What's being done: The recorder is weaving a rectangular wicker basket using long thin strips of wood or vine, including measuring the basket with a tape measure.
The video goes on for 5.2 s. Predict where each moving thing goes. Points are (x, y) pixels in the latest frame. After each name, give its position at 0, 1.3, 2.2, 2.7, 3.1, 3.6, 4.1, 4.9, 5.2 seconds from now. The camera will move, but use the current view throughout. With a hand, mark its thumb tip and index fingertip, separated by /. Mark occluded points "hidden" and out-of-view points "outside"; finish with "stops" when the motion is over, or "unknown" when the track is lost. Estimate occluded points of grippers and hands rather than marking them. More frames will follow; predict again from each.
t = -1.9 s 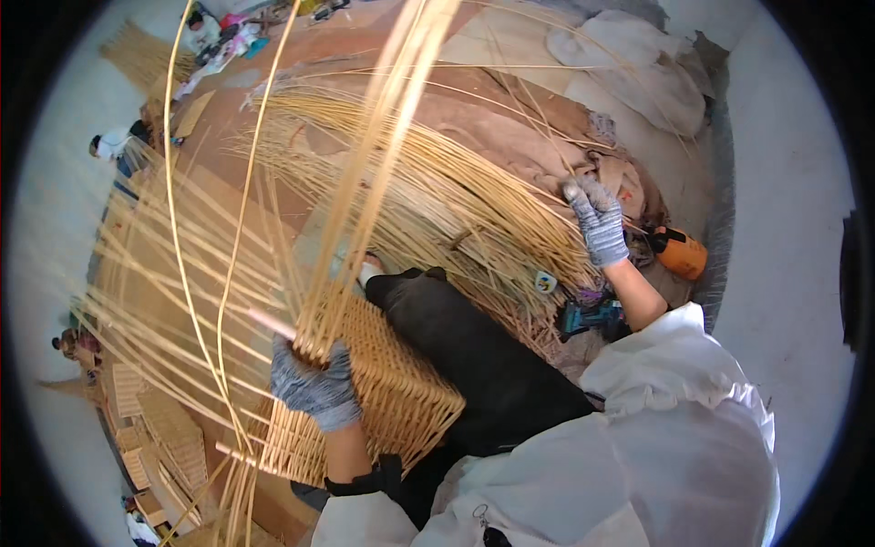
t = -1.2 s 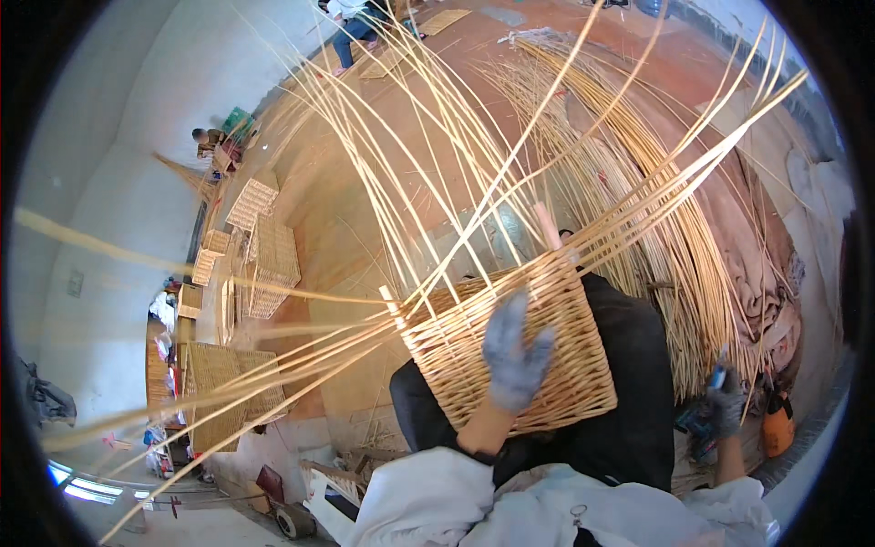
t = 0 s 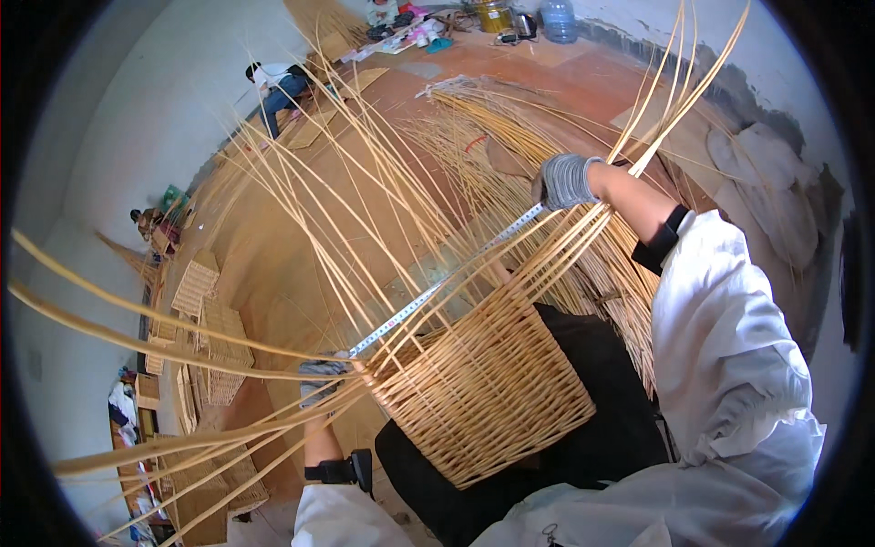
rectangular wicker basket: (479, 383) (500, 377) (495, 375) (504, 372) (498, 378) (493, 388) (487, 385) (494, 376) (474, 379)
small blue tape measure: (550, 201) (717, 416) (620, 250) (586, 215) (570, 220) hidden hidden hidden hidden
left hand: (335, 360)/(333, 371) (466, 251)/(473, 281) (337, 357)/(347, 365) (355, 353)/(353, 349) (354, 370)/(344, 359) (415, 408)/(386, 390) (417, 393)/(391, 380) (426, 356)/(407, 337) (409, 352)/(412, 348)
right hand: (543, 213)/(542, 209) (717, 406)/(712, 405) (581, 255)/(583, 263) (562, 214)/(567, 209) (558, 224)/(557, 217) (650, 309)/(654, 308) (469, 313)/(447, 301) (479, 323)/(477, 309) (421, 245)/(424, 233)

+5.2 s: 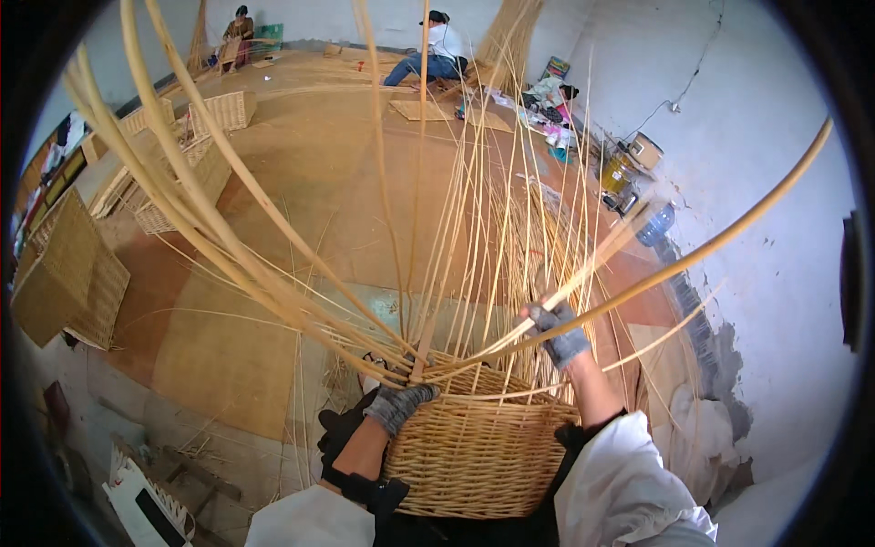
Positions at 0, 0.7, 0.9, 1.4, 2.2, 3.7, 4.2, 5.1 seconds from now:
left hand: (437, 382)/(434, 379) (403, 417)/(391, 398) (435, 397)/(434, 379) (437, 397)/(418, 390) (478, 393)/(442, 369) (528, 413)/(485, 397) (554, 427)/(526, 418) (571, 448)/(560, 425)
right hand: (533, 312)/(540, 306) (544, 370)/(527, 373) (545, 387)/(533, 396) (504, 342)/(500, 337) (521, 352)/(530, 334) (627, 381)/(630, 365) (634, 427)/(628, 423) (618, 417)/(605, 425)

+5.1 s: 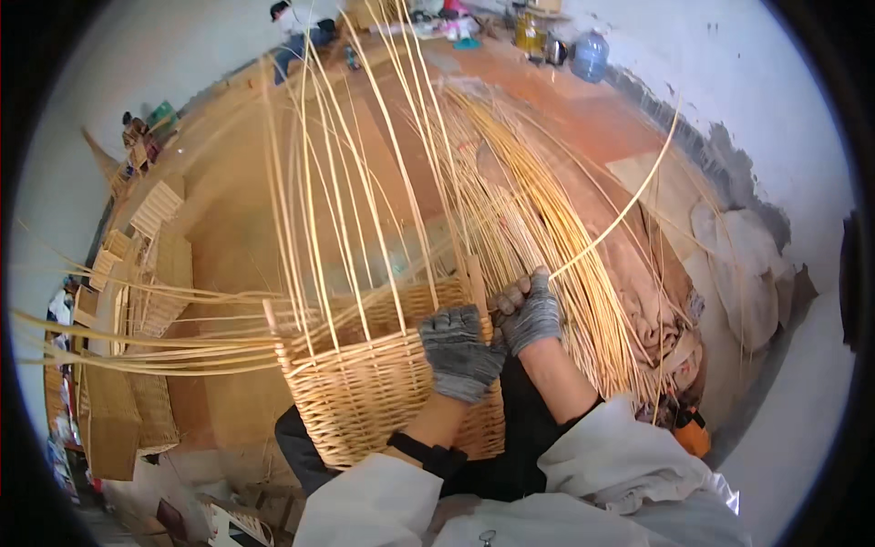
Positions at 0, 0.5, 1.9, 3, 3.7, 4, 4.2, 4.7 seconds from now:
rectangular wicker basket: (390, 380) (398, 383) (411, 366) (412, 365) (397, 359) (401, 357) (414, 359) (399, 371)
left hand: (505, 337)/(478, 315) (495, 321)/(476, 314) (326, 341)/(321, 331) (332, 349)/(320, 336) (347, 329)/(341, 312) (353, 314)/(344, 312) (353, 324)/(335, 308) (349, 326)/(338, 319)
right hand: (561, 279)/(540, 296) (547, 305)/(538, 323) (491, 311)/(503, 302) (269, 381)/(270, 368) (388, 282)/(394, 276) (333, 243)/(335, 207) (393, 251)/(388, 250) (417, 282)/(414, 287)

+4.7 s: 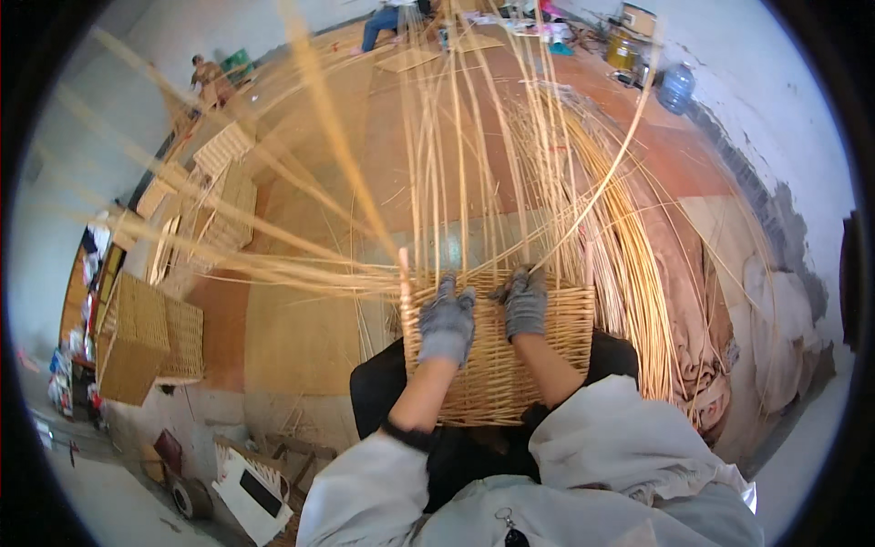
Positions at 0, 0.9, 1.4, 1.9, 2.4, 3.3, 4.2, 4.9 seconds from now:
rectangular wicker basket: (495, 349) (493, 353) (510, 345) (499, 345) (497, 349) (466, 341) (492, 348) (503, 354)
left hand: (458, 296)/(443, 289) (503, 293)/(472, 292) (559, 293)/(541, 294) (568, 307)/(540, 277) (441, 319)/(423, 305) (428, 322)/(414, 307) (433, 318)/(417, 305) (452, 298)/(439, 288)
right hand: (525, 268)/(521, 273) (571, 277)/(558, 265) (568, 217)/(565, 186) (565, 206)/(570, 171) (545, 284)/(542, 279) (460, 261)/(465, 254) (510, 249)/(506, 243) (508, 279)/(500, 290)

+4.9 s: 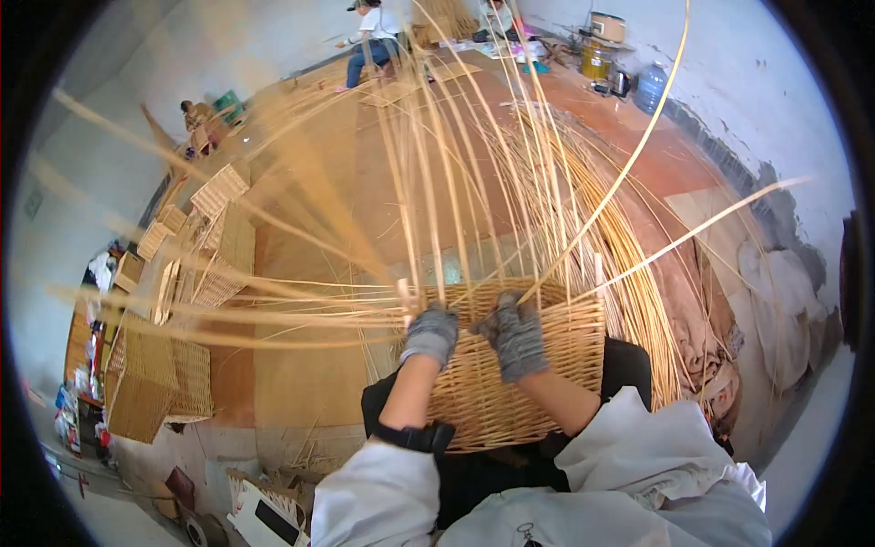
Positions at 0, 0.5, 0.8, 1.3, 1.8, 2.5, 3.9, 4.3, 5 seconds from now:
rectangular wicker basket: (506, 366) (493, 367) (487, 368) (487, 371) (496, 362) (499, 358) (496, 359) stops
left hand: (452, 317)/(438, 309) (442, 321)/(446, 327) (434, 335)/(430, 338) (440, 329)/(429, 334) (505, 316)/(485, 303) (515, 303)/(495, 311) (541, 282)/(533, 288) (556, 299)/(540, 310) (550, 337)/(520, 303)
right hand: (503, 292)/(496, 304) (526, 294)/(532, 292) (466, 282)/(460, 270) (489, 277)/(495, 263) (575, 276)/(574, 281) (558, 214)/(560, 211) (578, 220)/(576, 218) (617, 297)/(611, 283) (587, 308)/(596, 294)

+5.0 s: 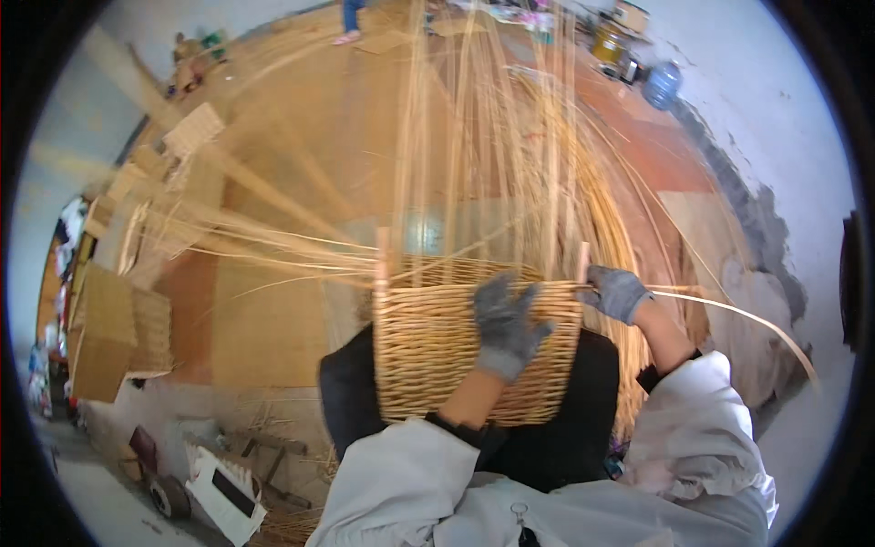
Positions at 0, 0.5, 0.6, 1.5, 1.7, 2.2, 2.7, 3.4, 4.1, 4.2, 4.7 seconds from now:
rectangular wicker basket: (472, 345) (483, 351) (472, 357) (463, 355) (458, 354) (472, 350) (489, 338) (480, 343) (482, 347) (468, 345) (470, 339)
left hand: (535, 323)/(508, 280) (411, 310)/(386, 288) (420, 307)/(399, 283) (419, 296)/(406, 279) (420, 291)/(400, 274) (396, 286)/(385, 290) (485, 274)/(464, 280) (542, 267)/(518, 275) (445, 300)/(414, 275) (411, 303)/(389, 277) (409, 305)/(397, 285)
right hand: (579, 296)/(590, 282) (569, 285)/(585, 274) (453, 277)/(460, 263) (508, 280)/(508, 280) (447, 223)/(455, 217) (489, 258)/(487, 259) (496, 204)/(496, 173) (561, 227)/(565, 207) (586, 265)/(593, 248) (435, 252)/(429, 247) (448, 220)/(454, 212)

